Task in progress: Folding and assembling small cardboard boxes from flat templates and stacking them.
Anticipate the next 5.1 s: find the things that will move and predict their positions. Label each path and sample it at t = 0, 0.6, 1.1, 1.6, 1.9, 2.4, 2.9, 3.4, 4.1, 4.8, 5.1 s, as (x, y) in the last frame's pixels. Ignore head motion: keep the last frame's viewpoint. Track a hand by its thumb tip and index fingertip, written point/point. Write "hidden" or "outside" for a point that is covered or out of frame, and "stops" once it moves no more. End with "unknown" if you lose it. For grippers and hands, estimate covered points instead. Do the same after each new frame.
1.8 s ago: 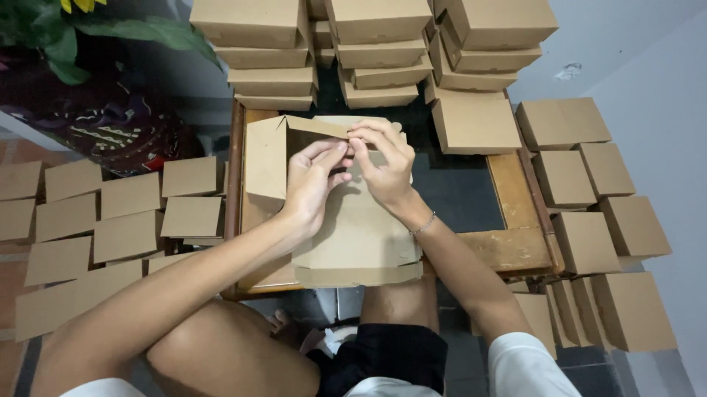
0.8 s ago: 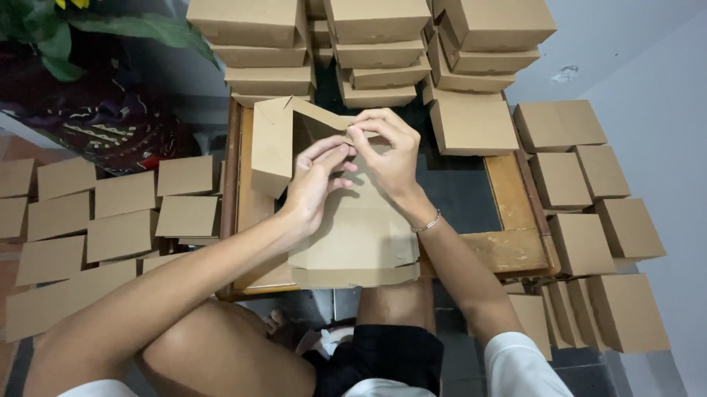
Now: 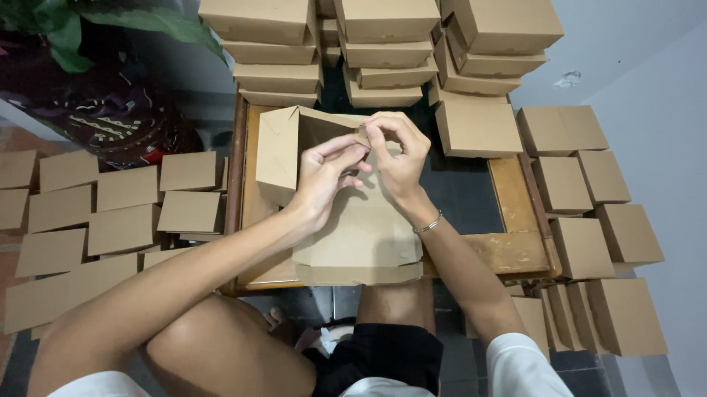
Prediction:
small brown cardboard box: (307, 152) (303, 152) (300, 152) (301, 152) (300, 152) (299, 152) (299, 153) (300, 148) (298, 145) (296, 146) (290, 146)
left hand: (364, 147)/(365, 135) (359, 142)/(360, 134) (354, 142)/(355, 134) (353, 142)/(354, 134) (353, 142)/(353, 133) (354, 140)/(352, 133) (355, 142)/(348, 133) (345, 134)/(343, 132) (340, 130)/(343, 137) (334, 127)/(338, 141) (329, 122)/(333, 136)
right hand: (371, 121)/(367, 124) (364, 124)/(362, 125) (360, 126)/(357, 127) (360, 125)/(357, 128) (360, 126)/(356, 129) (356, 129)/(354, 132) (351, 137)/(349, 138) (350, 132)/(360, 113) (343, 138)/(355, 126) (337, 146)/(349, 123) (337, 148)/(347, 110)

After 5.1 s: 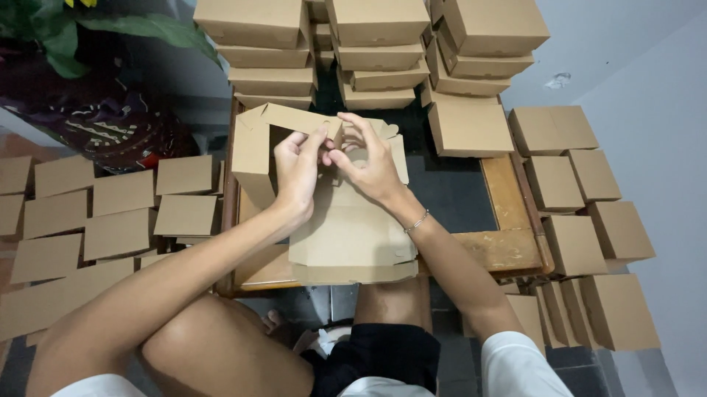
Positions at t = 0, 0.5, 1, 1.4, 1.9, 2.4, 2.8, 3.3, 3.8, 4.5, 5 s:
small brown cardboard box: (285, 149) (278, 145) (280, 138) (314, 146) (310, 149) (302, 155) (295, 152) (291, 150) stops
left hand: (323, 125)/(328, 139) (291, 108)/(303, 124) (303, 107)/(302, 107) (351, 135)/(319, 104) (350, 137)/(345, 126) (347, 138)/(346, 133) (338, 135)/(340, 133) (333, 134)/(335, 134) (329, 133)/(334, 136) (333, 137)/(332, 143) (333, 140)/(333, 141)
right hand: (331, 150)/(340, 113) (325, 168)/(328, 138) (331, 153)/(336, 131) (356, 137)/(370, 114) (350, 139)/(364, 124) (346, 140)/(354, 127) (345, 140)/(350, 128) (347, 135)/(346, 126) stops

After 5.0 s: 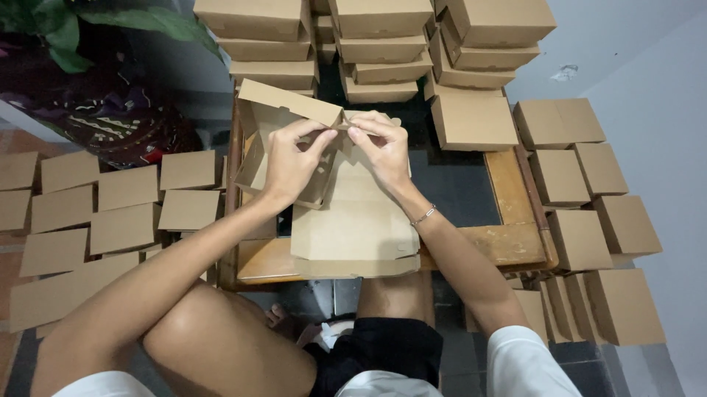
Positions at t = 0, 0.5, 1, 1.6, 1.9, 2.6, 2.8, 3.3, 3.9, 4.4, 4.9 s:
small brown cardboard box: (287, 141) (287, 144) (290, 142) (294, 152) (293, 151) (290, 155) (288, 155) (287, 154) (293, 156) (309, 155) (331, 160)
left hand: (333, 133)/(334, 135) (331, 136)/(332, 134) (334, 131)/(340, 126) (338, 140)/(339, 129) (337, 141)/(338, 131) (338, 148)/(333, 136) (337, 145)/(334, 136) (337, 142)/(336, 141) (344, 146)/(342, 139) (380, 172)/(359, 124) (403, 228)/(418, 187)
right hand: (350, 130)/(345, 121) (350, 130)/(345, 123) (354, 129)/(353, 123) (354, 130)/(353, 127) (352, 130)/(354, 125) (347, 134)/(347, 134) (348, 134)/(346, 133) (349, 133)/(346, 133) (347, 132)/(345, 133) (357, 130)/(364, 106) (376, 114)/(368, 109)

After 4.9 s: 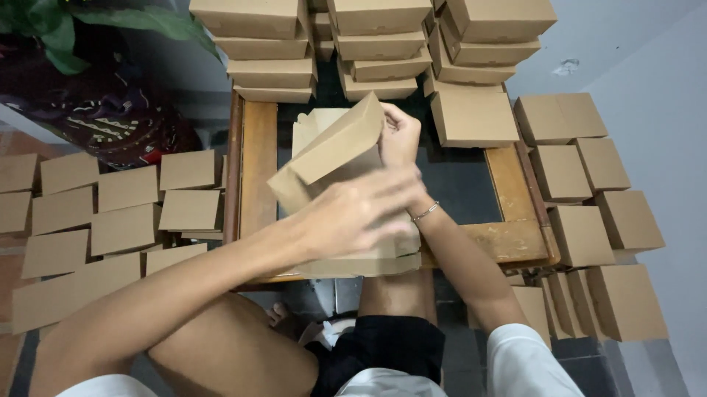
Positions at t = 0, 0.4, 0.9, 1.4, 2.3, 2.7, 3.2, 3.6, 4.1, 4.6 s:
small brown cardboard box: (331, 160) (353, 157) (338, 147) (334, 119) (337, 123) (330, 120) (339, 126) (343, 121) (333, 124) (340, 138)
left hand: (403, 227)/(418, 186) (361, 152)/(346, 97) (279, 108)/(321, 94) (362, 175)/(274, 90) (359, 167)/(300, 94) (355, 155)/(287, 91) (338, 155)/(270, 82) (372, 186)/(346, 102) (347, 157)/(300, 84) (346, 170)/(325, 104)
right hand: (376, 113)/(367, 108) (368, 131)/(362, 132) (365, 131)/(363, 137) (377, 118)/(371, 127) (375, 123)/(365, 126) (367, 112)/(363, 115) (381, 103)/(374, 93) (375, 110)/(370, 96) (384, 129)/(363, 95) (376, 188)/(356, 92)

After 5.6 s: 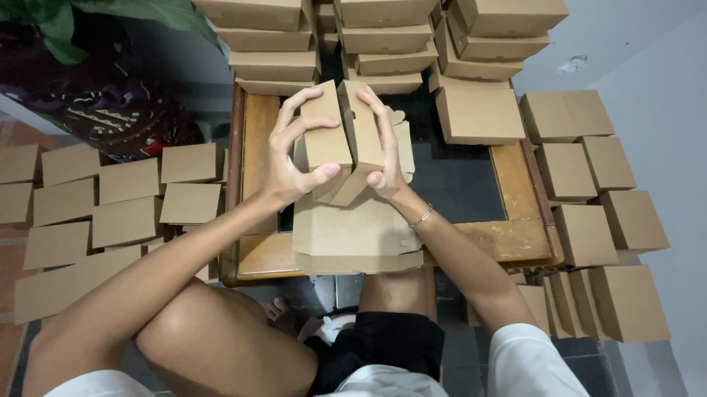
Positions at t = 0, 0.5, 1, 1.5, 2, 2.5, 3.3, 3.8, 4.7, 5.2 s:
small brown cardboard box: (341, 139) (340, 140) (334, 149) (330, 153) (342, 151) (326, 128) (334, 122) (332, 133) (341, 121) (336, 105)
left hand: (344, 172)/(341, 124) (350, 176)/(342, 129) (316, 107)/(312, 93) (322, 119)/(318, 103) (311, 105)/(311, 91) (318, 107)/(283, 77) (322, 127)/(290, 83) (345, 142)/(329, 85) (337, 148)/(324, 87) (345, 132)/(264, 60)
right hand: (369, 191)/(360, 92) (363, 201)/(359, 96) (349, 210)/(347, 100) (344, 215)/(344, 103) (382, 182)/(351, 92) (367, 120)/(362, 81) (367, 114)/(377, 77) (345, 153)/(336, 98) (343, 133)/(358, 85) (342, 135)/(384, 77)

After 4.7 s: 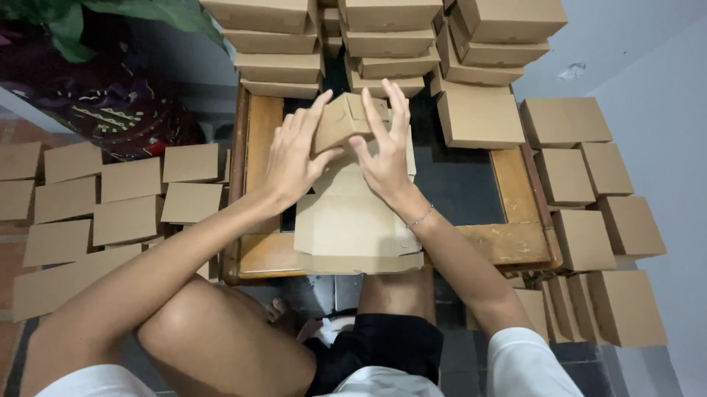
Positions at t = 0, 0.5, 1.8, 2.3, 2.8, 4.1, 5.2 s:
small brown cardboard box: (345, 124) (340, 107) (319, 122) (308, 118) (329, 108) (499, 105) (490, 99)
left hand: (340, 150)/(328, 90) (349, 135)/(270, 63) (324, 145)/(315, 81) (337, 135)/(348, 111) (324, 124)/(258, 60) (478, 134)/(450, 90) (350, 142)/(346, 106)
right hand: (346, 135)/(362, 88) (346, 138)/(388, 81) (345, 143)/(351, 95) (340, 142)/(357, 101) (362, 141)/(376, 96) (533, 127)/(531, 102) (376, 137)/(377, 128)

